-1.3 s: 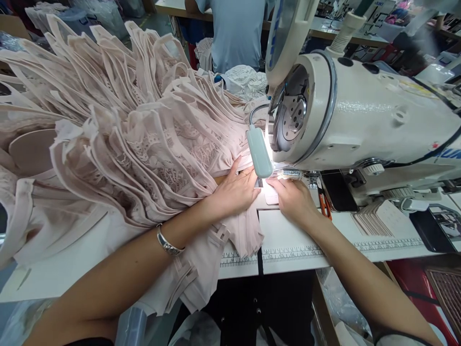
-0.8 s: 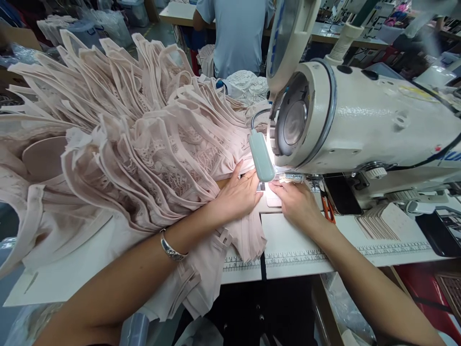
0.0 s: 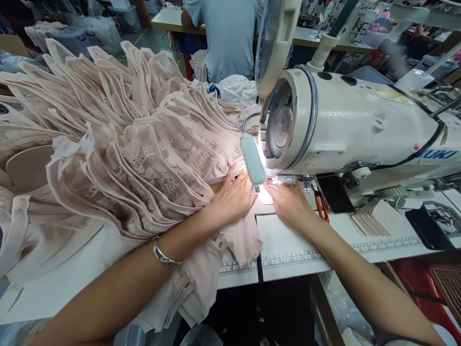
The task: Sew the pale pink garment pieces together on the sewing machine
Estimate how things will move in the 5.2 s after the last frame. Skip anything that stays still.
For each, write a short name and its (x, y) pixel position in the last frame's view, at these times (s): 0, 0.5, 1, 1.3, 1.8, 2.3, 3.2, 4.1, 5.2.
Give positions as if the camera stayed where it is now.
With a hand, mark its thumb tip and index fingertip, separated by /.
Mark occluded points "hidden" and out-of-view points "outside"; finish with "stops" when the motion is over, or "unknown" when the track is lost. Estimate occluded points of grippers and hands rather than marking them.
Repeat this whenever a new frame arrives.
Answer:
bundle of pale pink lace garments: (155, 173) (155, 173) (150, 169) (137, 180) (114, 196) (134, 175) (158, 177) stops
pale pink garment piece: hidden hidden hidden (241, 204) (235, 202) (253, 205) (255, 207) (258, 206) (267, 206)
small pale pink fabric label: (388, 216) (388, 216) (388, 216) (388, 216) (388, 216) (387, 215) (272, 198) (279, 198) (280, 199)
left hand: (256, 191)/(256, 177) (256, 192)/(256, 178) (240, 177)/(243, 180) (230, 219)/(229, 227) (200, 291)/(204, 294) (241, 211)/(237, 219) (246, 203)/(243, 212) (244, 204)/(254, 205) (251, 207)/(260, 200)
right hand: (278, 194)/(263, 187) (275, 192)/(262, 187) (275, 190)/(269, 185) (259, 201)/(250, 195) (253, 211)/(255, 195) (383, 217)/(390, 227) (269, 206)/(264, 208) (268, 219)/(257, 223) (283, 201)/(284, 207)

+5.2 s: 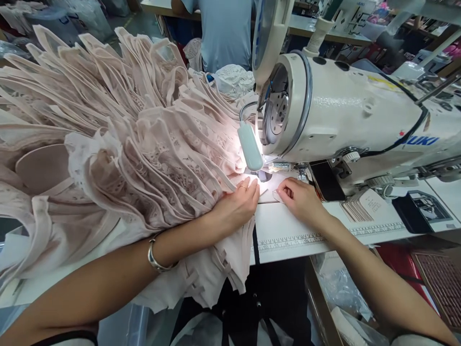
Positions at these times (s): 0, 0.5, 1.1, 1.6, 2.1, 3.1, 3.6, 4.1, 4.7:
small pale pink fabric label: (276, 188) (263, 184) (264, 187) (261, 187) (267, 187) (266, 184) (266, 183) stops
left hand: (248, 196)/(257, 190) (246, 191)/(261, 185) (254, 200)/(262, 190) (249, 196)/(254, 196) (256, 194)/(262, 190) (255, 191)/(261, 184) (254, 188)/(259, 183) (250, 183)/(251, 188) (250, 183)/(253, 185)
right hand: (279, 190)/(280, 196) (267, 181)/(268, 186) (267, 182)/(264, 183) (269, 191)/(256, 184) (277, 187)/(255, 179) (273, 184)/(255, 177) (271, 184)/(256, 180) (275, 183)/(260, 181) (277, 184)/(259, 184)

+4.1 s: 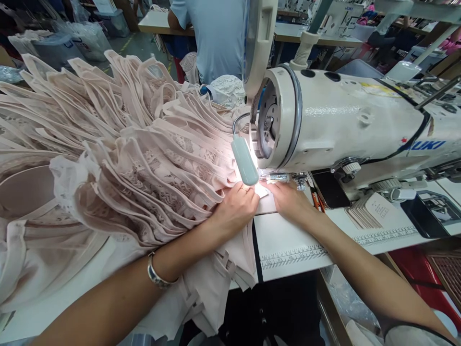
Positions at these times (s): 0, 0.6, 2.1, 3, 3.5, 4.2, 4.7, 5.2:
pale pink garment piece: (265, 206) (260, 207) (259, 208) (260, 207) (258, 206) (262, 204) (256, 205) (255, 205)
left hand: (249, 195)/(250, 199) (249, 194)/(252, 195) (242, 202)/(250, 202) (242, 195)/(249, 197) (244, 183)/(254, 184) (236, 193)/(242, 197) (233, 187)/(244, 181) (239, 186)/(244, 179)
right hand: (275, 192)/(260, 190) (277, 194)/(259, 194) (272, 200)/(258, 205) (274, 196)/(257, 196) (274, 194)/(254, 187) (271, 189)/(260, 182) (275, 193)/(259, 187) (276, 194)/(257, 186)

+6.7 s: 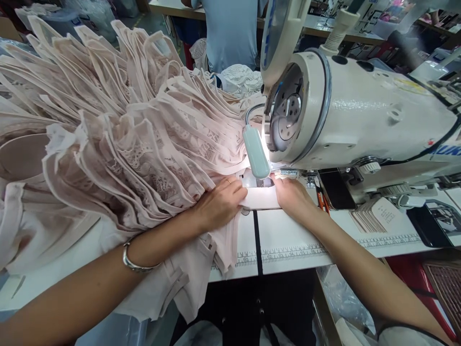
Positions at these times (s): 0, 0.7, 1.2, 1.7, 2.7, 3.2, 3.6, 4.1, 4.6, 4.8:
bundle of pale pink lace garments: (144, 168) (156, 162) stops
pale pink garment piece: hidden (252, 196) (264, 202) (269, 201) (268, 202) (267, 201) (268, 201) stops
small pale pink fabric label: (387, 213) (385, 211) (278, 187) (283, 190) (270, 195) (269, 194) (268, 195) (268, 195) (271, 192) (271, 192)
left hand: (243, 195)/(242, 199) (252, 205)/(261, 201) (245, 195)/(255, 186) (252, 202)/(261, 191) (251, 200)/(256, 197) (255, 205)/(265, 196) (256, 202)/(265, 194) (258, 201)/(261, 200) (261, 199)/(267, 191) (261, 197)/(267, 190)
right hand: (280, 185)/(268, 183) (387, 209)/(389, 217) (290, 186)/(288, 190) (287, 199)/(282, 192) (279, 197)/(284, 200) (272, 186)/(271, 191) (271, 188)/(268, 191) (274, 192)/(259, 189) (280, 189)/(262, 181) (280, 189)/(262, 181)

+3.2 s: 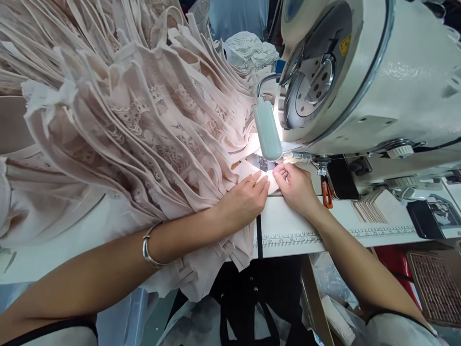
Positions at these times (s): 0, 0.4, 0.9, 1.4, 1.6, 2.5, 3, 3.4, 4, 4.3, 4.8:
left hand: (258, 191)/(268, 183) (259, 188)/(268, 180) (262, 187)/(264, 186) (265, 185)/(271, 178) (265, 183)/(271, 177) (265, 179)/(270, 171) (263, 183)/(269, 174) (265, 186)/(272, 176) (264, 183)/(271, 174) stops
right hand: (277, 173)/(275, 177) (276, 174)/(272, 178) (279, 178)/(263, 175) (284, 176)/(266, 168) (284, 176)/(266, 168) (283, 175)/(268, 175) (285, 177)/(266, 170) (287, 180)/(266, 169) (281, 176)/(264, 171) stops

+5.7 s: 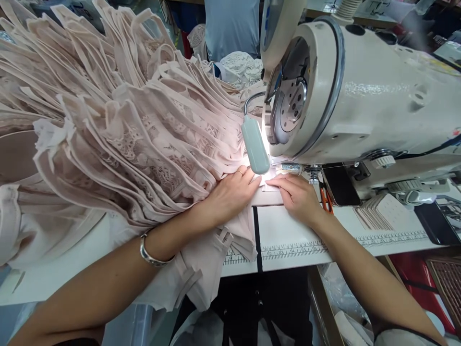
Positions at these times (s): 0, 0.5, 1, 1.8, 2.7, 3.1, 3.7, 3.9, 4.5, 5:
left hand: (251, 184)/(255, 183) (260, 187)/(258, 191) (260, 189)/(257, 194) (252, 191)/(253, 193) (252, 188)/(254, 188) (254, 186)/(256, 178) (250, 177)/(252, 175) (251, 178)/(251, 188) (258, 180)/(258, 171) (259, 181)/(257, 173)
right hand: (283, 185)/(266, 184) (284, 186)/(267, 190) (283, 188)/(266, 191) (280, 193)/(263, 196) (282, 190)/(260, 187) (280, 188)/(260, 180) (282, 186)/(264, 175) (280, 182)/(268, 176) (281, 184)/(265, 177) (283, 186)/(265, 178)

